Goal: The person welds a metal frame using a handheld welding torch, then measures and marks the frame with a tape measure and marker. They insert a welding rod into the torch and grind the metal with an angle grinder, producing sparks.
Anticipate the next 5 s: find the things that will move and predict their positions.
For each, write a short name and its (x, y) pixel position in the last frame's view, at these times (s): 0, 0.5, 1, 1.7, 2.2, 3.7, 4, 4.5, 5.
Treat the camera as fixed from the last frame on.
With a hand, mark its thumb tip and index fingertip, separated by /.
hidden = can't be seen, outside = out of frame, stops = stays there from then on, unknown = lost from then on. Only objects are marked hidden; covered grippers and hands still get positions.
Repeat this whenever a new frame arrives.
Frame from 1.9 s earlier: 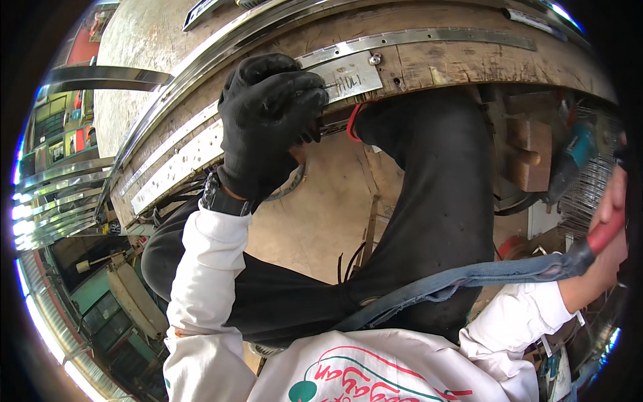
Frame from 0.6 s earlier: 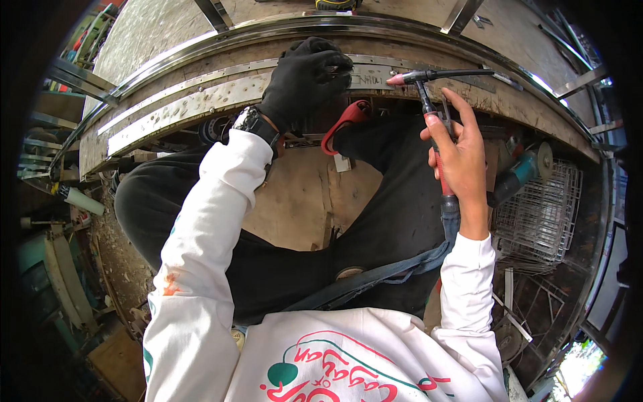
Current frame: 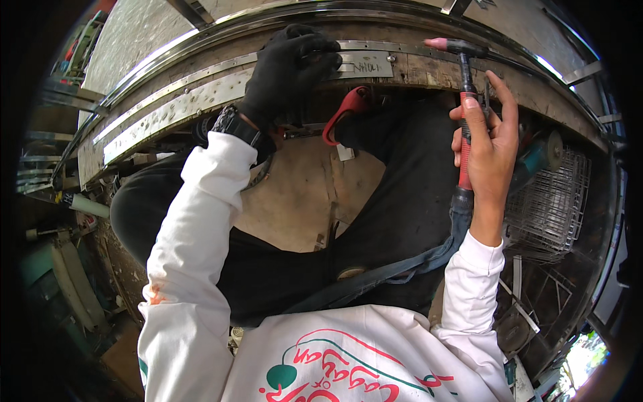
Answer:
TIG welding torch with red handle and pink nozzle: (469, 106) (419, 102) (414, 99) (412, 101) (416, 101) (420, 103) stops
long black torch back cap: (505, 60) (450, 48) (440, 46) (442, 45) (444, 48) (439, 48) (442, 46) stops
left hand: (334, 60)/(333, 45) (333, 72)/(335, 58) (329, 73)/(336, 61) (329, 72)/(336, 62) (327, 73)/(335, 60) (327, 83)/(333, 60) (331, 86)/(338, 64) (334, 80)/(336, 61) (333, 80)/(336, 62)
right hand: (463, 99)/(479, 76) (417, 98)/(429, 71) (413, 96)/(429, 68) (412, 109)/(430, 73) (417, 106)/(435, 75) (422, 102)/(436, 77) (419, 107)/(438, 75) (420, 108)/(439, 76) (422, 105)/(446, 75)

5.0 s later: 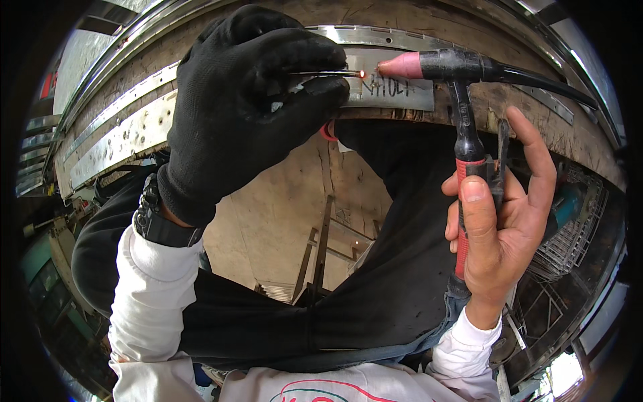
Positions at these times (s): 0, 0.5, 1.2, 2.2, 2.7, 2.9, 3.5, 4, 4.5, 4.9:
TIG welding torch with red handle and pink nozzle: (471, 168) (469, 170) (470, 160) (518, 180) stops
small steel hinge: (332, 74) (311, 79) (299, 103) (330, 226) (387, 280) (396, 234) (379, 206) (335, 194) hidden hidden
long black torch back cap: (543, 80) (541, 85) (531, 84) (555, 127) stops
left hand: (320, 95)/(328, 62) (304, 121)/(314, 47) (307, 132)/(312, 79) outside outside outside/(327, 398) outside/(324, 362) (285, 327)/(311, 303) (312, 324)/(311, 298) (258, 288)/(261, 262)
right hand: (474, 175)/(516, 116) (483, 175)/(513, 120) (494, 174)/(510, 114) (538, 215)/(572, 190) outside outside outside/(381, 383) (346, 339)/(347, 308) unknown

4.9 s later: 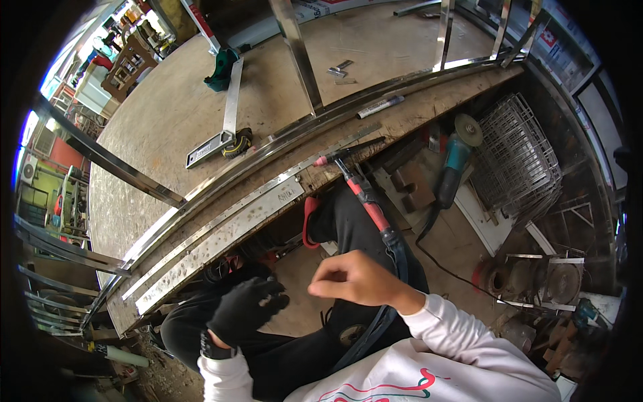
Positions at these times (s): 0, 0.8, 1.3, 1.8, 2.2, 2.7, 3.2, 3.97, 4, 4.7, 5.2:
TIG welding torch with red handle and pink nozzle: (357, 187) (357, 187) (357, 187) (357, 187) (389, 187) (437, 303) (423, 297) (390, 231) (388, 239) (388, 257) (369, 271)
steel try square: (225, 136) (225, 136) (229, 135) (206, 156) (196, 152) (187, 163) (184, 169) (211, 159) stops
long black torch back cap: (366, 145) (366, 145) (366, 145) (366, 145) (390, 141) hidden hidden (432, 147) (432, 151) (429, 179) (423, 181)
left hand: (282, 304)/(279, 292) (228, 205)/(224, 202) (214, 153)/(216, 133) (181, 169)/(188, 148) (180, 173)/(181, 152) (180, 181)/(176, 167) (176, 188)/(175, 168) (388, 247)/(395, 221) (396, 251)/(400, 225) (405, 272)/(416, 249) (388, 281)/(405, 261)
right hand: (316, 287)/(318, 288) (405, 302)/(412, 309) (415, 290)/(420, 308) (416, 265)/(419, 275) (410, 228)/(417, 227) (438, 309)/(433, 320) (425, 306)/(418, 314) (432, 259)/(427, 246) (449, 249)/(441, 239) (410, 212)/(424, 192) (400, 209)/(409, 187)

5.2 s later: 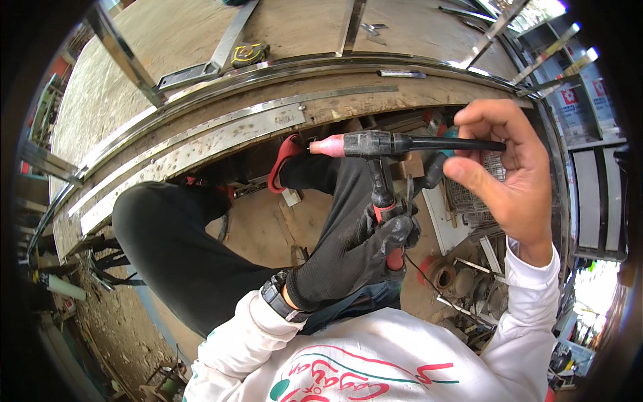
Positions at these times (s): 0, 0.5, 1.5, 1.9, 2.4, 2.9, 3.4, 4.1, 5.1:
TIG welding torch with red handle and pink nozzle: (385, 211) (354, 222) (356, 227) (336, 222) (336, 226) (338, 224) (330, 225) (338, 229) (353, 229)
long black torch back cap: (455, 144) (419, 143) (446, 149) (477, 156) (482, 148) (459, 171) (426, 184) (431, 215) (444, 193)
tungsten electrode with copper collet: hidden hidden (367, 159) (334, 172) (324, 188) (329, 186) (321, 186) (344, 182) (342, 179)
left hand: (395, 230)/(409, 217) (366, 242)/(386, 219) (365, 243)/(389, 220) (350, 248)/(378, 238) (334, 241)/(370, 251) (335, 242)/(364, 249) (324, 232)/(374, 253) (335, 239)/(383, 241) (355, 237)/(386, 224)
right hand: (450, 152)/(459, 137) (438, 159)/(444, 139) (458, 147)/(456, 128) (519, 150)/(497, 128) (477, 125)/(453, 123) (456, 132)/(434, 137) (454, 178)/(445, 166) (428, 259)/(453, 210) (358, 186)/(363, 174)

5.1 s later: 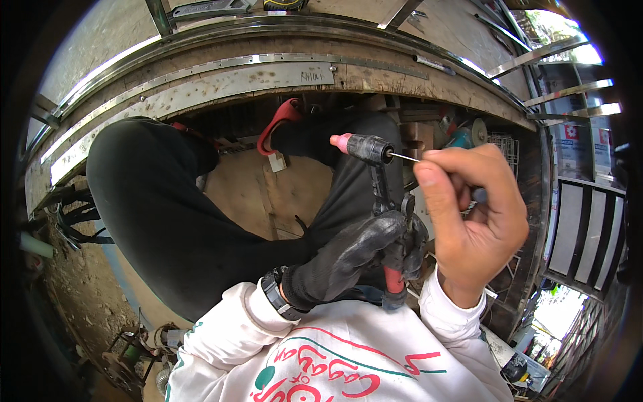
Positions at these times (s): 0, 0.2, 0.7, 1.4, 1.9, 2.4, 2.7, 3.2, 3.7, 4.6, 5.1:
TIG welding torch with red handle and pink nozzle: (384, 213) (388, 213) (389, 221) (373, 231) (394, 228) (396, 227) (393, 222) (392, 220) (398, 226) (387, 213) (384, 211)
long black torch back cap: (480, 195) (509, 212) (533, 245) (543, 266) (539, 255) (530, 252) (531, 246) (512, 234) (477, 214) (477, 181) (474, 175)
tungsten electrode with copper collet: (404, 157) (416, 164) (450, 185) (463, 214) (466, 198) (445, 192) (435, 183) (425, 177) (413, 175) (400, 163) (398, 155)
left hand: (383, 221)/(410, 212) (389, 216)/(419, 245) (375, 252)/(404, 247) (352, 261)/(371, 290) (391, 245)/(422, 260) (388, 252)/(417, 256) (379, 254)/(410, 242) (382, 241)/(414, 240) (397, 239)/(417, 259) (385, 215)/(420, 230) (381, 214)/(417, 228)
right hand: (417, 169)/(433, 158) (449, 175)/(469, 172) (512, 218)/(520, 206) (519, 251)/(531, 229) (528, 232)/(530, 218) (508, 225)/(517, 206) (487, 204)/(511, 196) (461, 202)/(491, 195) (416, 179)/(437, 172) (543, 206)/(510, 171) (545, 204)/(509, 166)

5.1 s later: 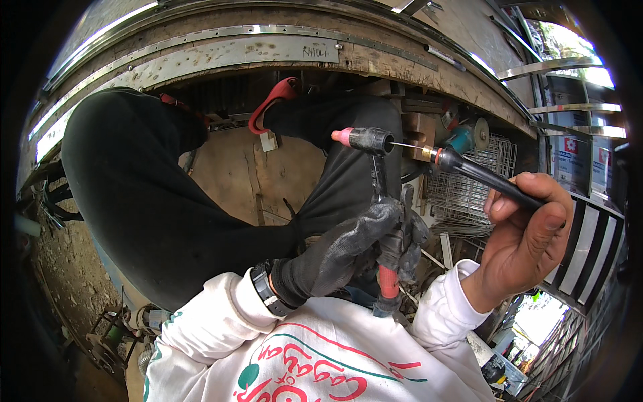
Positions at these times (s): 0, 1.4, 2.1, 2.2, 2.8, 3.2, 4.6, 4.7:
TIG welding torch with red handle and pink nozzle: (384, 204) (390, 207) (393, 214) (393, 215) (396, 218) stops
long black torch back cap: (489, 178) (465, 168) (470, 181) (470, 181) (474, 189) (471, 190) (470, 199) (467, 194)
left hand: (382, 208)/(417, 226) (395, 212)/(421, 235) (399, 217)/(420, 248) (401, 218)/(419, 249) (402, 218)/(412, 253) (402, 221)/(412, 254) (406, 231)/(411, 261) (406, 228)/(412, 258)
right hand: (562, 221)/(525, 173) (478, 183)/(496, 177) (483, 188)/(495, 181) (483, 187)/(499, 178) (482, 215)/(506, 199) (486, 208)/(504, 197) (481, 205)/(493, 214) (479, 204)/(492, 210)

